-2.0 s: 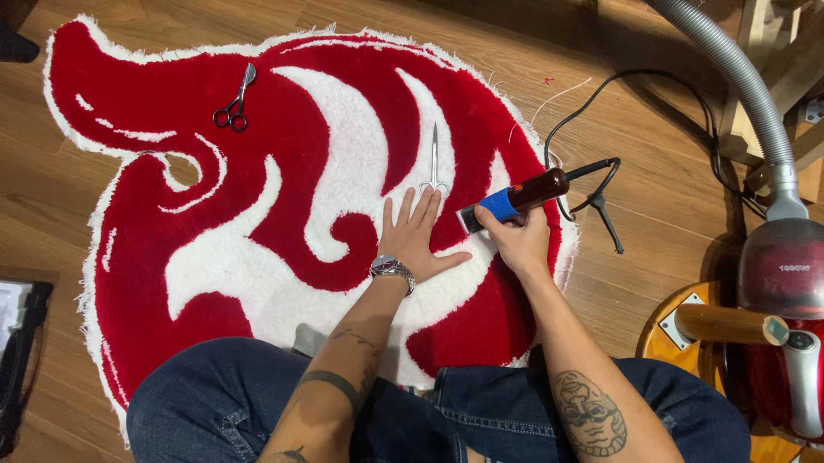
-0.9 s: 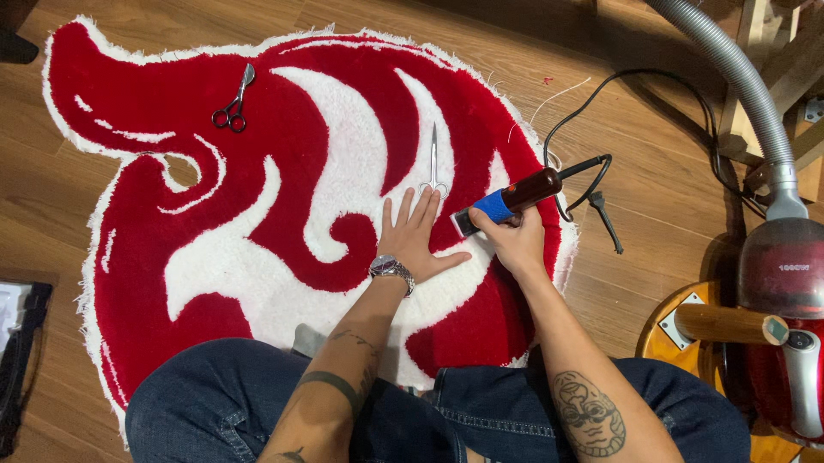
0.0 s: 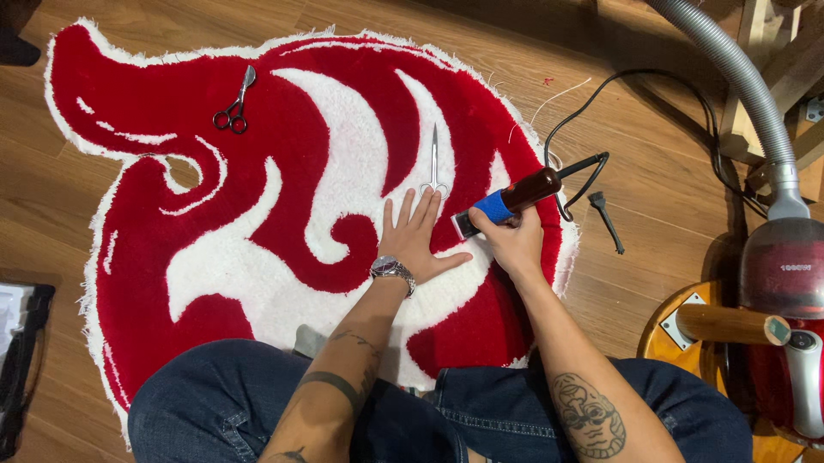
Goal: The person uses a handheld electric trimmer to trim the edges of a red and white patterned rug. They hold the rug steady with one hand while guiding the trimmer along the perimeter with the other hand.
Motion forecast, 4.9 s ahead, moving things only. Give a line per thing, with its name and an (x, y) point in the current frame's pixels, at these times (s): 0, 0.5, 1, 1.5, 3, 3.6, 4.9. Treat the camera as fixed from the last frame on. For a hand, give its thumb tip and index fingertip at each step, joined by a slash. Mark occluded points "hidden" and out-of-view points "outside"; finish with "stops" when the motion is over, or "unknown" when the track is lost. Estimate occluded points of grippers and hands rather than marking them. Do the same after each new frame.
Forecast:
electric trimmer with blue tape: (507, 203) (519, 201) (546, 208) (571, 230) (481, 281) (466, 276) (463, 274)
left hand: (473, 258)/(439, 194) (471, 258)/(439, 195) (473, 259)/(440, 195) (474, 259)/(440, 195) (468, 229)/(466, 208) (467, 229)/(467, 215) (468, 230)/(469, 216)
right hand: (472, 210)/(500, 205) (481, 208)/(509, 201) (508, 201)/(529, 204) (540, 211)/(544, 225) (464, 263)/(496, 259) (459, 267)/(487, 257) (458, 267)/(481, 250)

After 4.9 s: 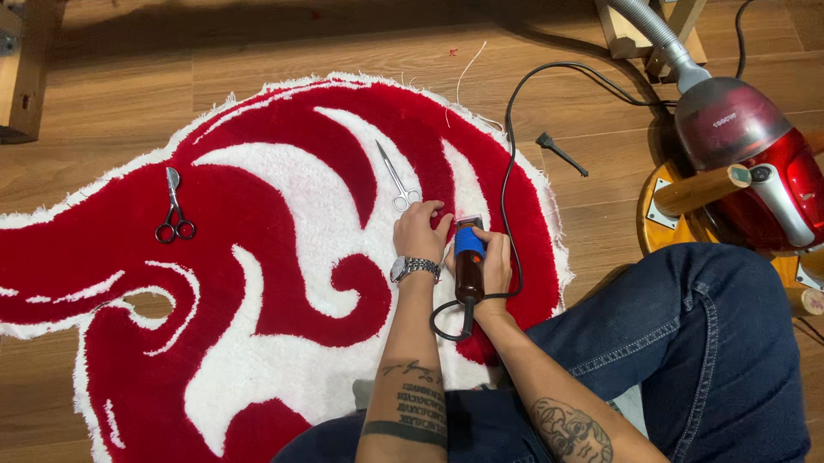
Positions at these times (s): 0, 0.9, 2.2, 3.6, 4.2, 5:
right hand: (463, 255)/(475, 230) (462, 250)/(473, 226) (464, 248)/(474, 224) (462, 244)/(472, 220) (479, 237)/(474, 225) (462, 239)/(463, 226)

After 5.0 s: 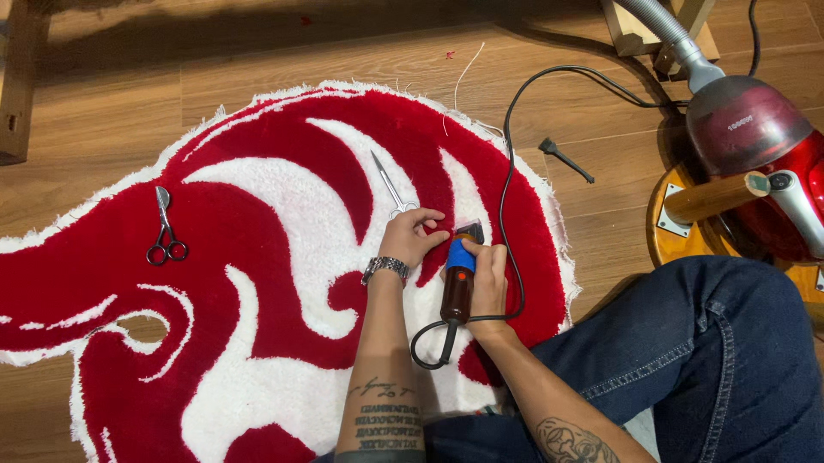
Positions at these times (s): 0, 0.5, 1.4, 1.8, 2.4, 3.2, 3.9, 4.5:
electric trimmer with blue tape: (461, 271) (460, 269) (462, 269) (462, 265) (460, 262) (461, 257) (461, 253) (462, 250)
right hand: (463, 256)/(464, 242) (464, 258)/(461, 238) (462, 262)/(464, 236) (462, 260)/(464, 234) (462, 257)/(463, 233) (452, 253)/(467, 228) (450, 248)/(468, 224) (448, 242)/(470, 221)

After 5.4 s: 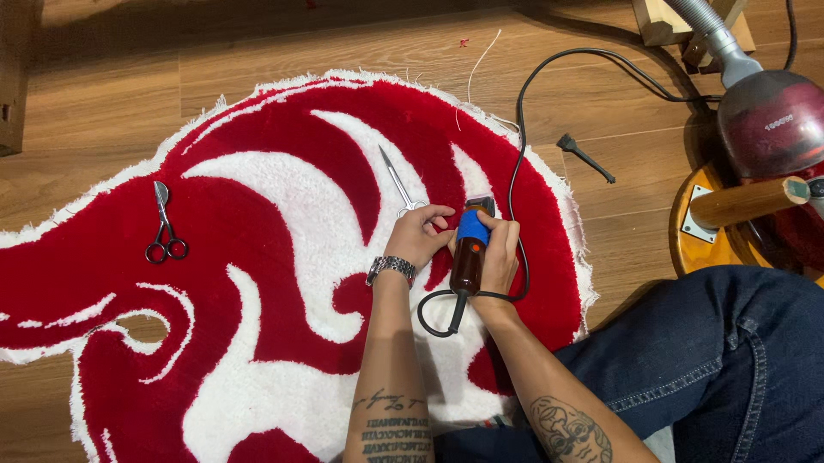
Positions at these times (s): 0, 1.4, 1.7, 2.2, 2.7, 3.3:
left hand: (450, 237)/(453, 215) (451, 232)/(455, 212) (453, 225)/(464, 219) (454, 220)/(464, 219) stops
right hand: (458, 233)/(480, 216) (455, 245)/(469, 218) (466, 233)/(473, 216) (447, 249)/(469, 218) stops

